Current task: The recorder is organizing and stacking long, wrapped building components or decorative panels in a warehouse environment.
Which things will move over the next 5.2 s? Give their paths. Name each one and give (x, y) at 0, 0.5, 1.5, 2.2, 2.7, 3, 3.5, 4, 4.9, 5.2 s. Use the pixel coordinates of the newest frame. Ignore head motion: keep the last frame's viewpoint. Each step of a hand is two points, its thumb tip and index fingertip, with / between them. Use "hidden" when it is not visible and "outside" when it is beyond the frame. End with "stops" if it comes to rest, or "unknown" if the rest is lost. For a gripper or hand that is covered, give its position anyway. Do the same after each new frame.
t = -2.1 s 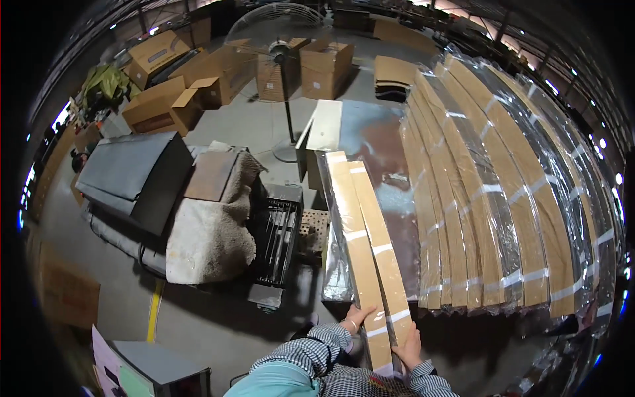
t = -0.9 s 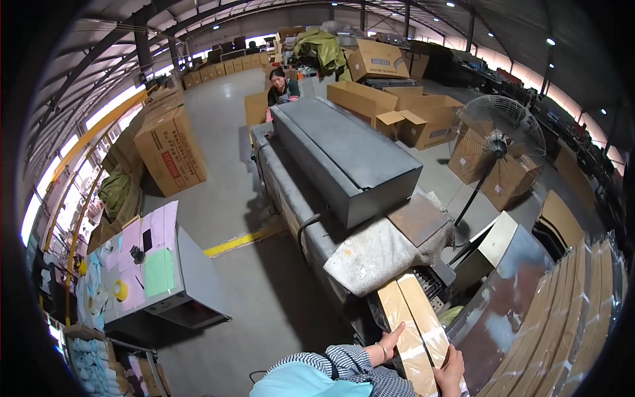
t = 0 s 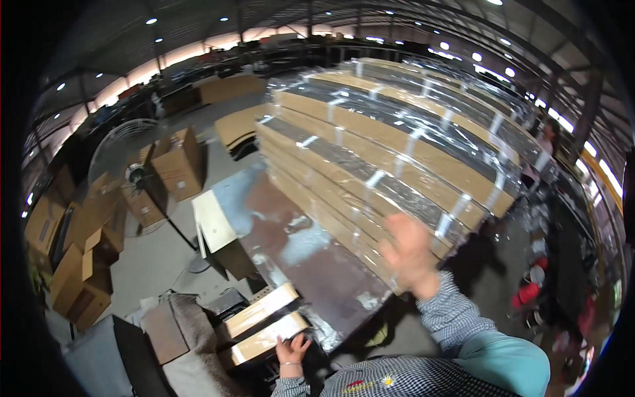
pair of long plastic-wrapped cardboard packs: (262, 325) (252, 339) hidden hidden hidden hidden hidden hidden hidden hidden
pair of long plastic-wrapped cardboard packs: (342, 161) (353, 200) (321, 266) (303, 346) (274, 366) (265, 361) (251, 338) (253, 334) hidden hidden
pair of long plastic-wrapped cardboard packs: hidden hidden (316, 199) (316, 199) (316, 199) (316, 199) (316, 199) (345, 193) (324, 265) (322, 268)
left hand: (275, 336)/(290, 331) (359, 244)/(357, 240) (378, 345)/(384, 341) (377, 353)/(378, 353) (291, 356)/(299, 361) (281, 356)/(286, 356) (254, 357)/(261, 356) (352, 297)/(357, 296) (363, 335)/(368, 336) (375, 322)/(376, 324)
right hand: (386, 245)/(390, 222) (437, 254)/(442, 238) (416, 340)/(420, 309) (405, 340)/(390, 318) (332, 335)/(308, 318) (316, 335)/(295, 319) (272, 322)/(257, 306) (405, 261)/(408, 235) (399, 328)/(392, 312) (383, 317)/(388, 292)

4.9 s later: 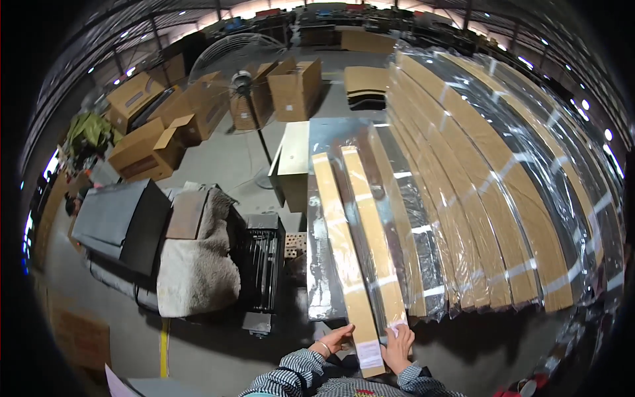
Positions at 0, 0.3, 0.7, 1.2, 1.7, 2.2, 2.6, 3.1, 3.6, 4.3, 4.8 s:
pair of long plastic-wrapped cardboard packs: (359, 238) (356, 240) (287, 288) (247, 303) (243, 293) (280, 261) (251, 263) hidden hidden hidden hidden
pair of long plastic-wrapped cardboard packs: (412, 218) (412, 218) (412, 218) (412, 218) (412, 218) (412, 218) (389, 208) (383, 231) (370, 244) (282, 295) (264, 285)
left hand: (351, 326)/(356, 330) (370, 323)/(371, 325) (344, 339)/(347, 342) (267, 303)/(281, 301) (259, 294)/(273, 291) (276, 284)/(292, 288) (369, 297)/(370, 305) (357, 329)/(371, 337) (388, 336)/(387, 335) (300, 306)/(316, 308) (283, 294)/(299, 289)
right hand: (385, 344)/(391, 325) (381, 323)/(402, 304) (396, 362)/(397, 341) (326, 312)/(317, 284) (314, 299)/(303, 275) (363, 267)/(372, 245) (379, 311)/(404, 288) (402, 319)/(412, 296) (396, 329)/(417, 310) (351, 326)/(354, 298) (328, 301)/(325, 277)

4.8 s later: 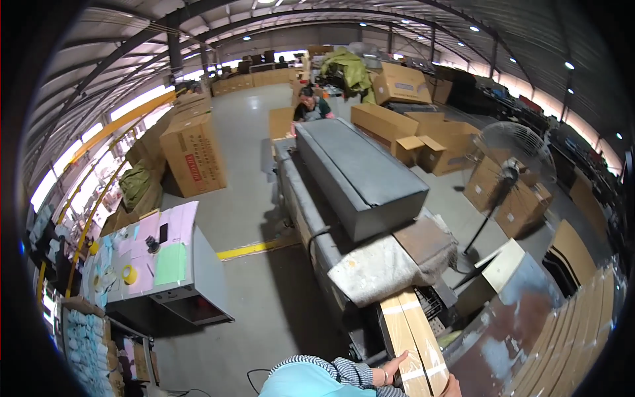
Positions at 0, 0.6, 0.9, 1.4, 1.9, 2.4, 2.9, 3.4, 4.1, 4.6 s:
pair of long plastic-wrapped cardboard packs: (413, 337) (420, 320) (434, 321) hidden hidden hidden hidden hidden hidden hidden
pair of long plastic-wrapped cardboard packs: hidden hidden hidden (552, 392) (522, 355) (460, 384) (420, 366) (405, 354) (402, 345) (435, 324)
left hand: (408, 353)/(416, 360) (388, 306)/(393, 313) (436, 359)/(429, 366) outside (471, 382)/(476, 391) outside outside (395, 354)/(399, 360) (387, 319)/(398, 329) (435, 356)/(433, 367)
right hand: (436, 391)/(452, 376) (469, 333)/(486, 320) unknown

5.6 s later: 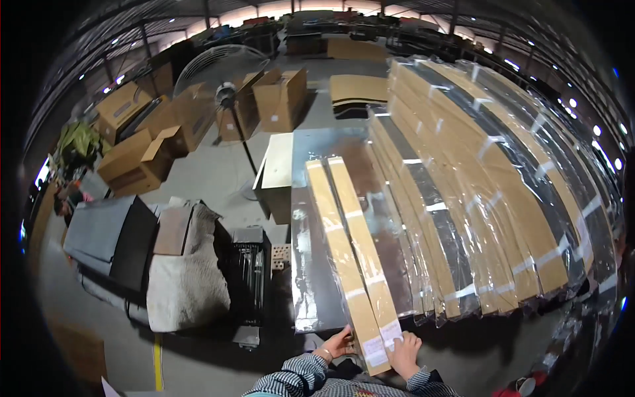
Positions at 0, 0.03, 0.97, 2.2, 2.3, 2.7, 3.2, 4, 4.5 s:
pair of long plastic-wrapped cardboard packs: (352, 248) (351, 249) (259, 330) (244, 277) (265, 274) (240, 278) hidden hidden hidden
pair of long plastic-wrapped cardboard packs: (427, 194) (427, 194) (427, 194) (427, 194) (427, 194) (425, 194) (368, 239) (350, 246) (291, 299)
left hand: (347, 326)/(357, 331) (350, 327)/(357, 332) (307, 343)/(316, 348) (243, 300)/(256, 305) (277, 297)/(292, 301) (380, 296)/(387, 300) (356, 335)/(343, 327) (368, 334)/(361, 331) (349, 347)/(347, 348)
right hand: (386, 351)/(397, 334) (385, 347)/(398, 328) (362, 351)/(358, 328) (329, 278)/(334, 255) (400, 287)/(417, 265) (437, 306)/(461, 281) (429, 300)/(453, 274) (380, 334)/(402, 311) (394, 365)/(396, 343)

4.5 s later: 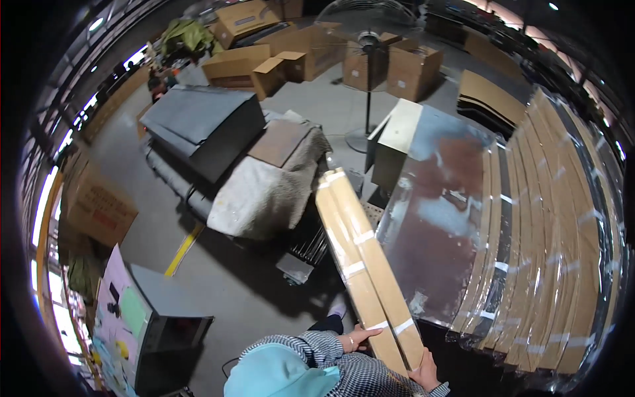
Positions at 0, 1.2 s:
pair of long plastic-wrapped cardboard packs: (361, 258) (354, 222)
left hand: (382, 328)/(377, 327) (367, 244)/(381, 257)
right hand: (407, 365)/(422, 346) (569, 318)/(589, 308)

